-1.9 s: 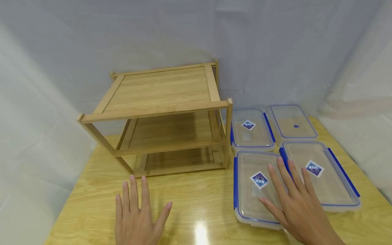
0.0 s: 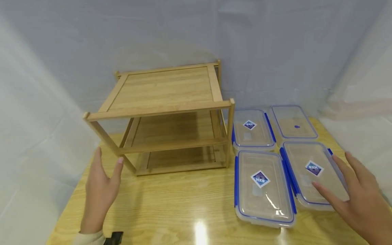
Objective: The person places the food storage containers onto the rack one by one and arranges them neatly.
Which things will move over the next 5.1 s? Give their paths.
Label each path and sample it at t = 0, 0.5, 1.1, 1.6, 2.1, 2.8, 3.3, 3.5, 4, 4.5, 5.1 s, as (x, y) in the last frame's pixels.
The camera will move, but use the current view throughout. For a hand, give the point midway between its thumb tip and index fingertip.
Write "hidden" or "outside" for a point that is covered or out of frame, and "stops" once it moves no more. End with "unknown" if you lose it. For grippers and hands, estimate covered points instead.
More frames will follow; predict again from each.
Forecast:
clear food container with blue clips: (318, 174) (318, 174) (318, 174) (318, 174) (318, 174) (319, 175) (321, 172) (323, 168) (326, 152) (317, 134) (302, 107)
left hand: (108, 151) (112, 140) (118, 140) (119, 143) stops
right hand: (314, 167) (327, 165) (332, 169) (330, 174) (328, 173) (332, 172) (336, 170) (338, 166) (343, 151) (335, 131) (324, 103)

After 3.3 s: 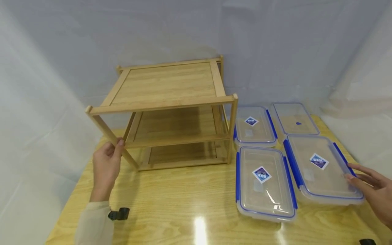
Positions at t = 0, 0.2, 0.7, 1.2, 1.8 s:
clear food container with blue clips: (322, 168) (325, 164) (328, 148) (320, 130) (306, 102)
right hand: (337, 166) (339, 163) (344, 147) (338, 128) (327, 100)

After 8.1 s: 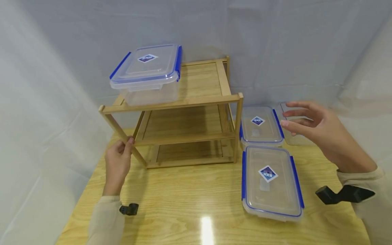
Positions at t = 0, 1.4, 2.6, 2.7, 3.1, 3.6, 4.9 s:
clear food container with blue clips: (271, 182) (271, 182) (273, 181) (274, 182) (279, 179) (286, 170) (293, 105)

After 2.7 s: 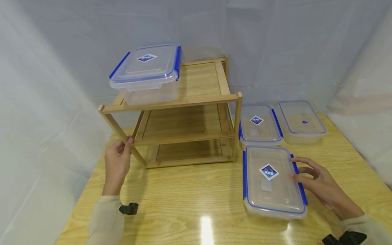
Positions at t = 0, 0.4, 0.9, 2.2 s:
clear food container with blue clips: (273, 180) (278, 178) (285, 168) (291, 104)
right hand: (282, 164) (287, 163) (296, 152) (307, 94)

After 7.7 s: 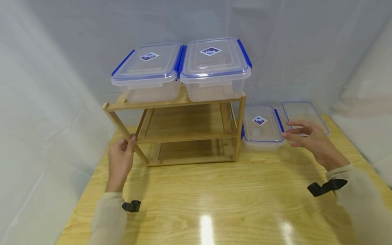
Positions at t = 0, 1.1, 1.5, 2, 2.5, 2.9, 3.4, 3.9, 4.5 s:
clear food container with blue clips: (262, 127) (262, 127) (261, 127) (261, 129) (262, 131) (265, 131) (273, 131) (281, 139) (286, 151)

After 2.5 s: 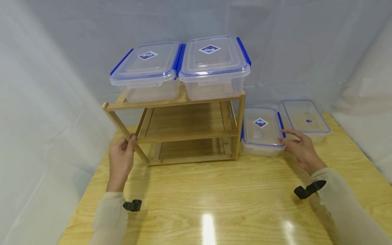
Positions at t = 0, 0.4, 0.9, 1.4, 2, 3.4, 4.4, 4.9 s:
clear food container with blue clips: (262, 129) (265, 130) (274, 130) (282, 137) (287, 150) (262, 177) (194, 145) (181, 135)
right hand: (272, 134) (276, 136) (288, 137) (299, 146) (310, 158) (292, 175) (220, 145) (202, 131)

